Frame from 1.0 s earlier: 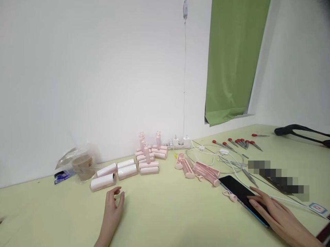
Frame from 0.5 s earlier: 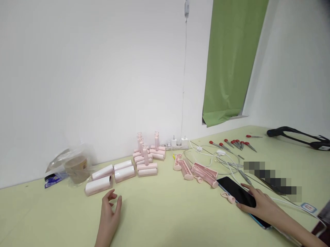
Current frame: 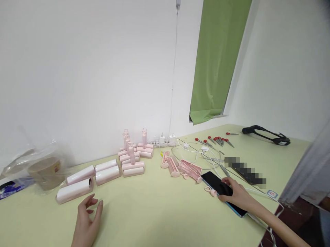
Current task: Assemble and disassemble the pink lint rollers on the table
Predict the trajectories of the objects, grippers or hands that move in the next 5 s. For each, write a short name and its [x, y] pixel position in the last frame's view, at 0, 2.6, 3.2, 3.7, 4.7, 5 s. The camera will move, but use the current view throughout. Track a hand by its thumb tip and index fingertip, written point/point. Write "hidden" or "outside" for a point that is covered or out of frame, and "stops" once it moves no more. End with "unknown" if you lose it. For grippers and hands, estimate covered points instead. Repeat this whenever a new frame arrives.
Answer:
white lint roll: [74, 189] [74, 189] [76, 190] [89, 193] [160, 186] [159, 191]
translucent roller cover: [76, 196] [76, 196] [78, 196] [91, 200] [134, 179] [134, 192]
round pink end cap: hidden hidden hidden hidden [153, 190] [151, 196]
round pink end cap: hidden hidden hidden hidden [156, 197] [155, 205]
left hand: [102, 202]/[93, 194] [88, 196]/[65, 195] [89, 194]/[84, 182] [88, 202]/[79, 192] [129, 170]/[127, 171] [128, 201]/[118, 188]

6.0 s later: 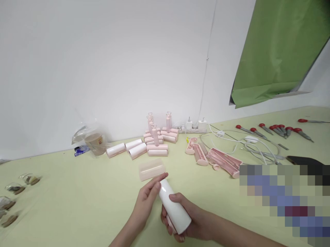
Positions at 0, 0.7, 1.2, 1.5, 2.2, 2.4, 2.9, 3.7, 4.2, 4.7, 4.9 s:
white lint roll: [174, 207] [174, 211] [174, 208] [155, 180] [164, 194] [165, 194] [162, 195] [157, 195] [165, 203] [161, 199] [159, 198]
round pink end cap: [162, 181] [162, 183] [162, 183] [138, 172] hidden hidden hidden hidden hidden hidden hidden
round pink end cap: [171, 223] [169, 227] [170, 222] [175, 189] [175, 194] [175, 197] [164, 213] [158, 214] [168, 224] [164, 219] [162, 217]
pink roller frame: [190, 147] [190, 147] [190, 147] [190, 147] [190, 147] [190, 147] [190, 147] [189, 148] [194, 146] [199, 144] [196, 155]
left hand: [159, 181]/[165, 175] [156, 180]/[164, 175] [163, 190]/[166, 178] [141, 174]/[139, 164] [156, 184]/[159, 180] [157, 182]/[162, 181] [160, 181]/[167, 182] [154, 175]/[159, 178] [159, 180]/[167, 185] [158, 179]/[163, 183] [156, 178]/[161, 182]
right hand: [168, 192]/[163, 217] [168, 203]/[163, 220] [169, 194]/[163, 212] [174, 178]/[168, 175] [174, 185]/[165, 174] [174, 190]/[165, 180] [163, 215]/[152, 197] [194, 152]/[195, 150] unknown

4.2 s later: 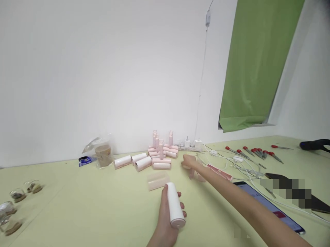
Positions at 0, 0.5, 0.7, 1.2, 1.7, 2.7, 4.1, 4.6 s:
white lint roll: [175, 204] [171, 201] [169, 200] [162, 198] [163, 203] [174, 202] [169, 194] [175, 184]
translucent roller cover: [158, 181] [158, 181] [158, 181] [158, 181] [158, 181] [158, 181] [158, 181] [159, 190]
round pink end cap: [178, 223] [174, 219] [172, 218] [167, 211] [169, 216] hidden hidden hidden
pink roller frame: [193, 160] [197, 158] [195, 167] [195, 157] [184, 197] [182, 210] [177, 196] [176, 175]
left hand: [168, 184]/[175, 190] [168, 183]/[171, 188] [165, 183]/[169, 188] [155, 184]/[158, 186] [155, 187]/[158, 190] [187, 206]/[175, 182] [179, 194]/[170, 177] [160, 192]/[153, 180]

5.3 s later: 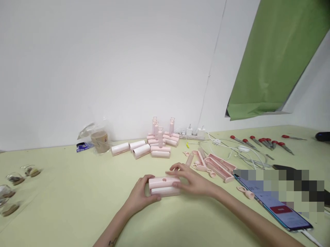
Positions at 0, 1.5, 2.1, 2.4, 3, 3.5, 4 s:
white lint roll: [165, 190] [168, 196] [171, 200] [169, 200] [172, 202] [173, 201] [173, 199]
translucent roller cover: [165, 193] [169, 199] [173, 202] [170, 204] [172, 205] [173, 204] [174, 202]
pink roller frame: [164, 182] [165, 189] [166, 196] [167, 191] [174, 192] stops
translucent pink handle tube: [189, 159] [167, 179] [171, 183] [168, 178] [169, 178] [170, 182] [170, 181]
pink heart-shaped handle cap: [186, 154] [186, 154] [186, 154] [186, 154] [173, 155] [169, 166] [170, 165]
left hand: [158, 197]/[154, 178] [163, 201]/[155, 192] [167, 211]/[160, 202] [159, 207]/[152, 177] [184, 172]/[176, 177] [159, 165]/[172, 176] [154, 161]/[176, 173]
right hand: [176, 177]/[168, 170] [160, 189]/[170, 181] [157, 181]/[165, 179] [179, 147]/[179, 146] [173, 158]/[169, 158] [169, 171]/[167, 172] [163, 170]/[156, 173]

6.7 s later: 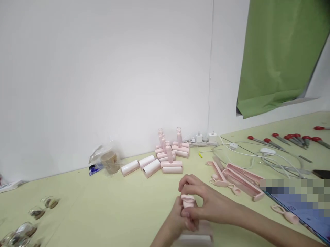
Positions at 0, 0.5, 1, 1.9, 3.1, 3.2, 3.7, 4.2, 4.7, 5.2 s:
white lint roll: [195, 239] [196, 163] [186, 159] stops
translucent roller cover: [195, 243] [193, 165] [184, 161] stops
pink roller frame: [199, 229] [197, 157] [186, 155] stops
translucent pink handle tube: [190, 218] [194, 146] [184, 146] stops
pink heart-shaped handle cap: [188, 201] [191, 134] [182, 138] stops
white lint roll: [152, 167] [152, 167] [152, 167] hidden [199, 201] [200, 207] [199, 207] [179, 186] [188, 191] [185, 200]
translucent roller cover: [153, 172] [153, 172] [153, 172] [182, 198] [167, 186] stops
round pink end cap: hidden hidden hidden hidden [173, 188] [179, 188] [187, 188] hidden hidden hidden
round pink end cap: hidden hidden hidden hidden [198, 207] [198, 214] [196, 213] [203, 174] [199, 191] [190, 219]
left hand: [198, 217]/[198, 213] [175, 176]/[179, 169] [166, 167]/[166, 163] [184, 174]/[177, 180] [175, 193]/[174, 187] [178, 193]/[178, 185] [193, 193]/[190, 184] [170, 181]/[171, 179] [178, 184]/[179, 183] [180, 183]/[187, 195]
right hand: [182, 214]/[182, 206] [187, 133]/[190, 139] [179, 137]/[178, 135] unknown

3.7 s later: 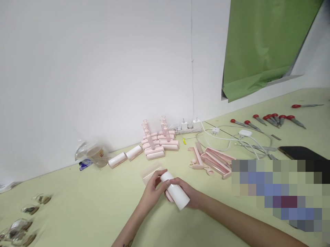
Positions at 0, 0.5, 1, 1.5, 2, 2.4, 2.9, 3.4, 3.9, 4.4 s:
white lint roll: [175, 190] [162, 173] [166, 177] [163, 185] [163, 183] [162, 184] [164, 186] [161, 186] [166, 190] [175, 206]
round pink end cap: [170, 196] [180, 161] [171, 178] [162, 202] [162, 199] [161, 199] [163, 201] [163, 200] hidden hidden
pink roller frame: [197, 158] [197, 158] [197, 158] [197, 158] [197, 158] [197, 158] [197, 159] [171, 188] [171, 186] [183, 214]
left hand: [168, 180]/[168, 172] [151, 170]/[152, 169] [156, 172]/[158, 172] [159, 172]/[163, 182] [156, 170]/[162, 177] [156, 172]/[161, 178] [158, 173]/[162, 178] [150, 173]/[157, 177] [159, 177]/[160, 173] [187, 221]/[181, 188]
right hand: [169, 178]/[167, 187] [179, 159]/[180, 154] [171, 174]/[165, 167] [160, 202]/[152, 189] [188, 163]/[187, 161] [192, 143]/[191, 141] [194, 154]/[195, 152] [170, 181]/[166, 167] [169, 186]/[168, 171] [194, 200]/[194, 197]

